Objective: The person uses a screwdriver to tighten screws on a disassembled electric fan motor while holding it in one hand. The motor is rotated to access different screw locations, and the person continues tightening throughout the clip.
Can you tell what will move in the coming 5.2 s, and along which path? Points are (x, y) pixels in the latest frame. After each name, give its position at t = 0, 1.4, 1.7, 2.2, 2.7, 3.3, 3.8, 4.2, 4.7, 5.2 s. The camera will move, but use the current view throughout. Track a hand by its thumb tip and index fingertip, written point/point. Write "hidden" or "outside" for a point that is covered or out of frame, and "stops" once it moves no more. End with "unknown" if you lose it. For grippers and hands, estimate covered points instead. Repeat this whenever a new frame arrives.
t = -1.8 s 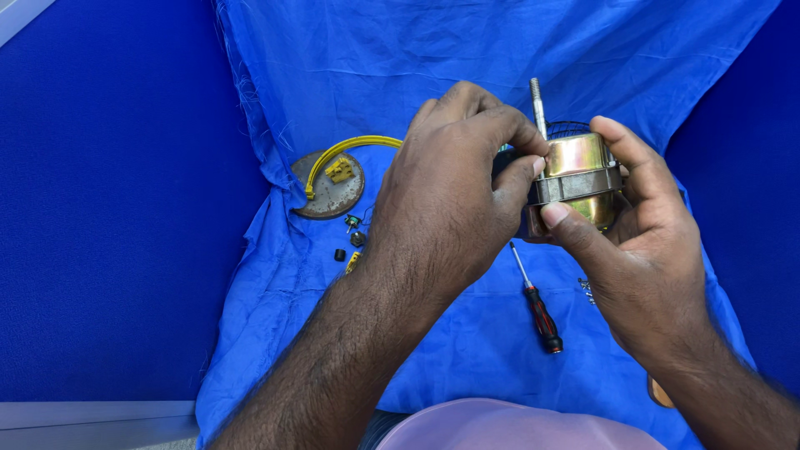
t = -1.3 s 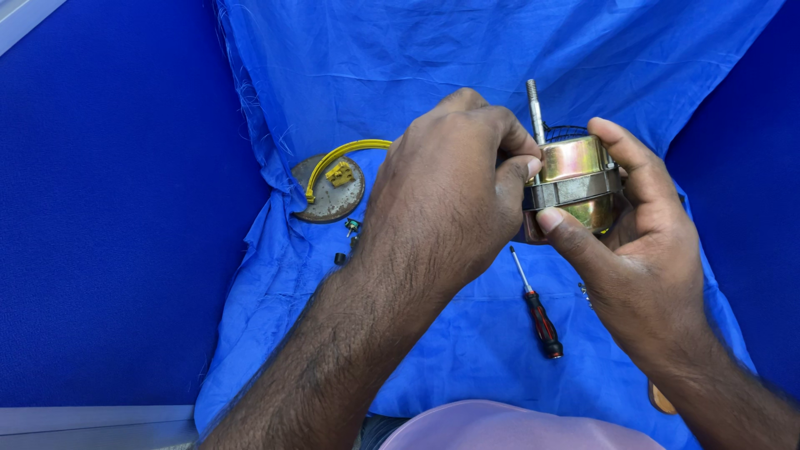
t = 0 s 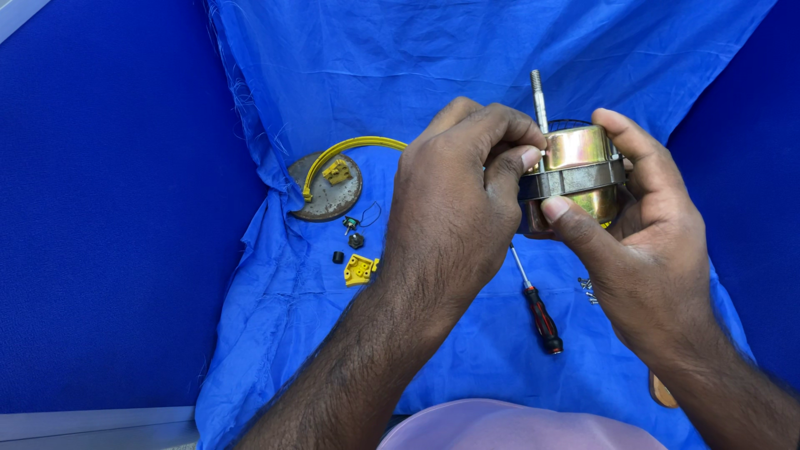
metal fan motor: (569, 179) (562, 181) (561, 181) (562, 179) (541, 193) (472, 254) (446, 243) (422, 234) (407, 237) (408, 236)
red and black screwdriver: (535, 300) (535, 300) (535, 300) (535, 300) (535, 300) (535, 300) (521, 299) (531, 261) (506, 267) (505, 254)
left hand: (526, 149)/(535, 144) (522, 149)/(481, 138) (525, 150)/(482, 139) (533, 155)/(484, 127) (530, 158)/(500, 153) (431, 225)/(455, 229) (401, 221)/(439, 217) (386, 209)/(413, 202) (377, 208)/(392, 210) (380, 208)/(392, 212)
right hand: (553, 208)/(601, 120) (555, 209)/(604, 123) (554, 208)/(602, 123) (555, 208)/(605, 123) (539, 219)/(573, 131) (534, 247)/(543, 216) (519, 326)/(542, 304) (551, 278)/(542, 284) (531, 304)/(540, 266) (532, 287)/(540, 249)

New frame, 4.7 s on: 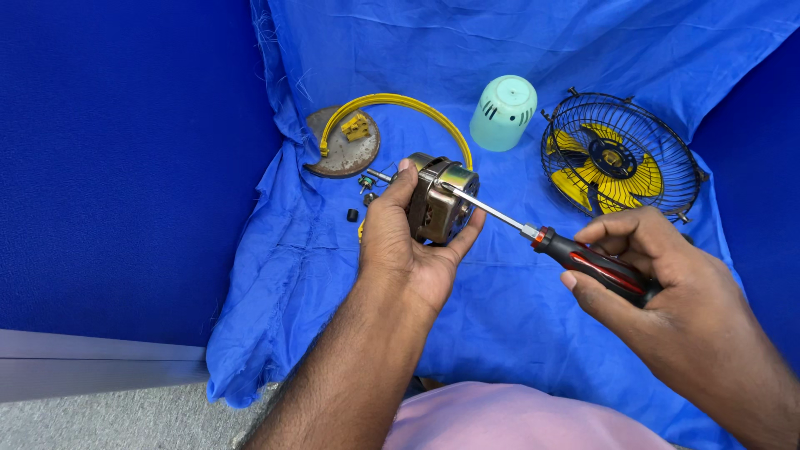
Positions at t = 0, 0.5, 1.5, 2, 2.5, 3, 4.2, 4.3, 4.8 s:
red and black screwdriver: (552, 244) (556, 230) (541, 244) (545, 242) (551, 258) (561, 258) (557, 253) stops
right hand: (571, 283)/(586, 242) (575, 266)/(591, 225) (561, 283)/(569, 257) (559, 282)/(573, 247) (589, 257)/(567, 280) (595, 261)/(577, 284) (587, 263)/(575, 280) (599, 252)/(581, 277) (585, 255)/(576, 287)

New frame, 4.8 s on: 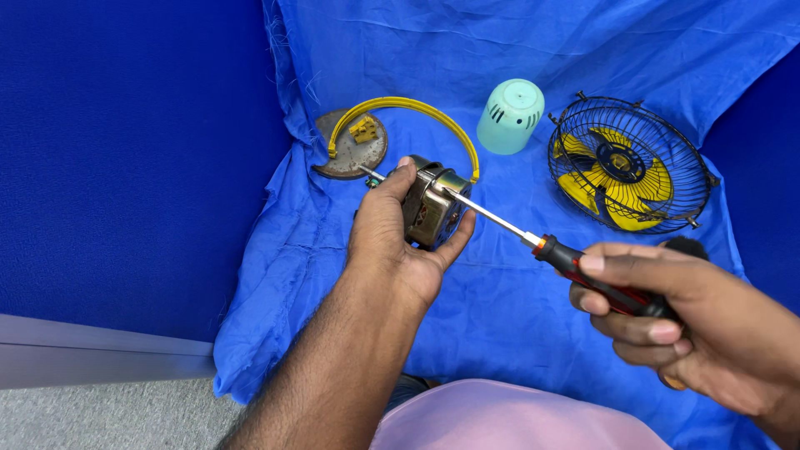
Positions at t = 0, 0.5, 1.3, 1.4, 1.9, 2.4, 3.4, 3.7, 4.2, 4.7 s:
right hand: (587, 258)/(578, 291) (590, 288)/(603, 249) (585, 282)/(603, 248) (586, 283)/(603, 250) (590, 263)/(570, 281) (576, 278)/(586, 281) (577, 271)/(591, 258) (603, 247)/(576, 279) (585, 277)/(594, 275) (564, 292)/(575, 255)

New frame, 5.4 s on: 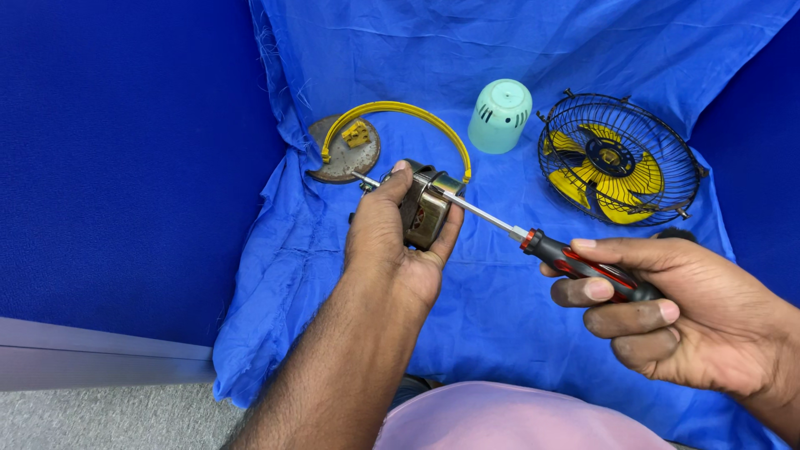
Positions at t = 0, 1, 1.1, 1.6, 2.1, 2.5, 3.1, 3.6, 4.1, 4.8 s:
right hand: (594, 245)/(569, 272) (554, 290)/(570, 256) (557, 288)/(573, 255) (580, 247)/(559, 274) (575, 265)/(570, 289) (556, 292)/(572, 264) (560, 280)/(564, 262) (587, 258)/(563, 284) (562, 295)/(576, 262) (555, 289)/(570, 259)

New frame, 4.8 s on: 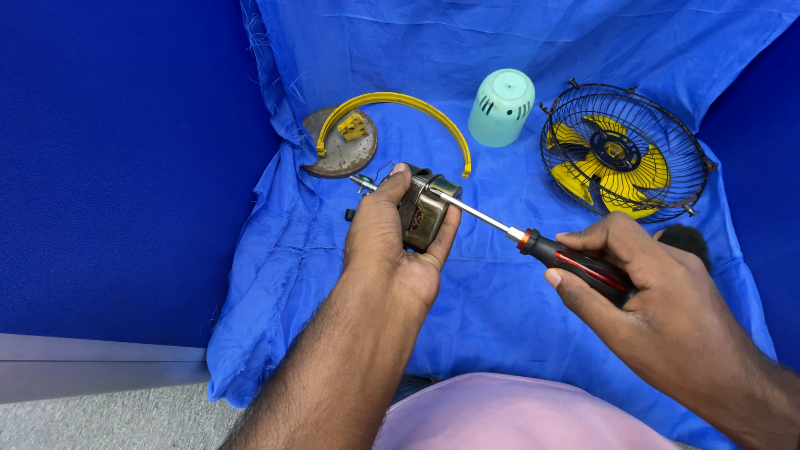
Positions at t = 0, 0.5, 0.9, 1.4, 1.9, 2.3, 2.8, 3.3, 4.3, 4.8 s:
right hand: (556, 284)/(571, 253) (587, 246)/(568, 283) (587, 255)/(558, 283) (555, 287)/(575, 254) (556, 291)/(577, 262) (583, 249)/(561, 280) (570, 258)/(575, 287) (547, 283)/(568, 248) (580, 249)/(552, 285) (538, 282)/(553, 267)

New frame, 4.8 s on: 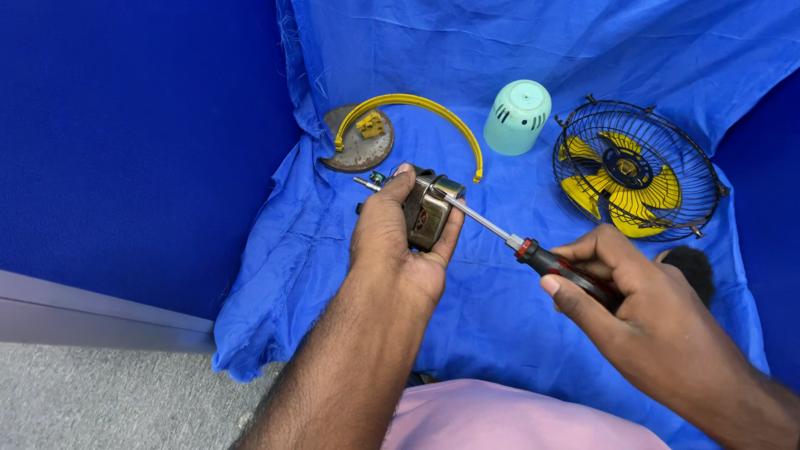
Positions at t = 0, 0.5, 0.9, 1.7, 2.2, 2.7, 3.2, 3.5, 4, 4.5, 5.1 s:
metal fan motor: (429, 207) (423, 215) (431, 211) (446, 208) (446, 212) (442, 216) (445, 211) (451, 209) (464, 213) (462, 213) (455, 190)
red and black screwdriver: (538, 256) (538, 256) (552, 256) (564, 286) (552, 287) (550, 287) (564, 286) (571, 283) (579, 274) (575, 273) (561, 261)
left hand: (406, 169)/(412, 170) (397, 180)/(406, 179) (408, 168)/(417, 172) (432, 167)/(437, 171) (430, 166)/(435, 168) (429, 168)/(435, 174) (432, 166)/(443, 168) (436, 164)/(446, 168) (444, 173)/(451, 174) (439, 176)/(449, 179) (442, 150)/(448, 154)
right hand: (544, 287)/(559, 274) (555, 296)/(572, 262) (568, 291)/(579, 265) (605, 292)/(587, 324) (562, 331)/(600, 315) (560, 335)/(600, 319) (607, 292)/(578, 326) (615, 289)/(595, 322) (595, 314)/(621, 290) (589, 314)/(616, 284) (580, 285)/(586, 281)

